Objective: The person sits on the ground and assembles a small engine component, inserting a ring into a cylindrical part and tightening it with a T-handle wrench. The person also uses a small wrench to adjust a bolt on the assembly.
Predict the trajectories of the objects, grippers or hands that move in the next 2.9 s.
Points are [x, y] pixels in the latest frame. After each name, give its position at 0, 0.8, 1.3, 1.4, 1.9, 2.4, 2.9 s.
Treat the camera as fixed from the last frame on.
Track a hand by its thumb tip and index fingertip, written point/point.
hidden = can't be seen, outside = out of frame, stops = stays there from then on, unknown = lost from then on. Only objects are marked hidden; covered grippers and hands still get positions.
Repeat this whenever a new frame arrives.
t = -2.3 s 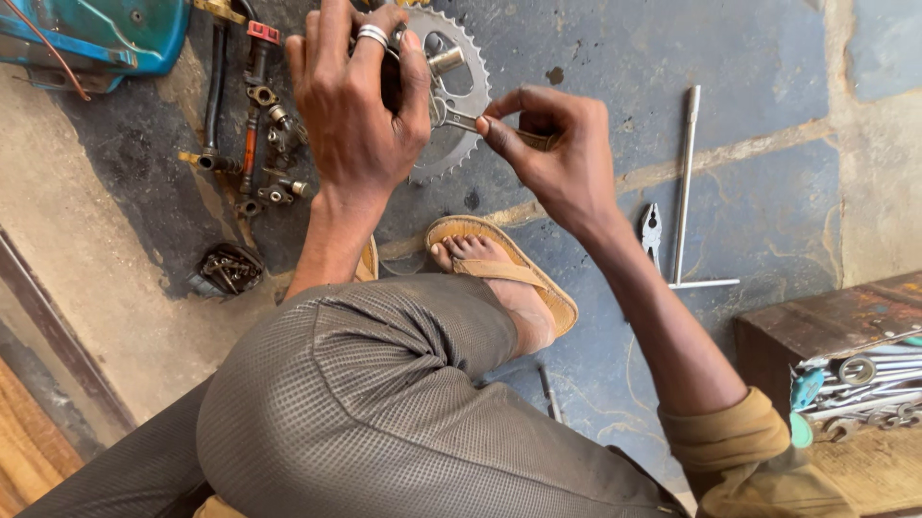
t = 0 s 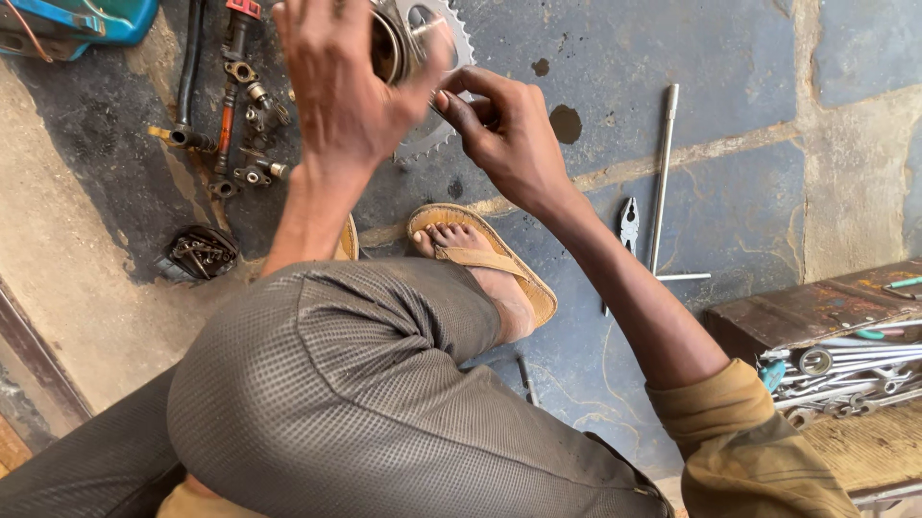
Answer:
cylindrical engine assembly with toothed sprocket: hidden [405, 58] [385, 60] [388, 60] [394, 57] [405, 55] [429, 46]
right hand: [445, 103]/[446, 104] [421, 135]/[414, 107] [463, 107]/[459, 103] [462, 101]/[459, 97] [451, 86]/[452, 84] [445, 110]/[444, 123] [452, 140]/[452, 132]

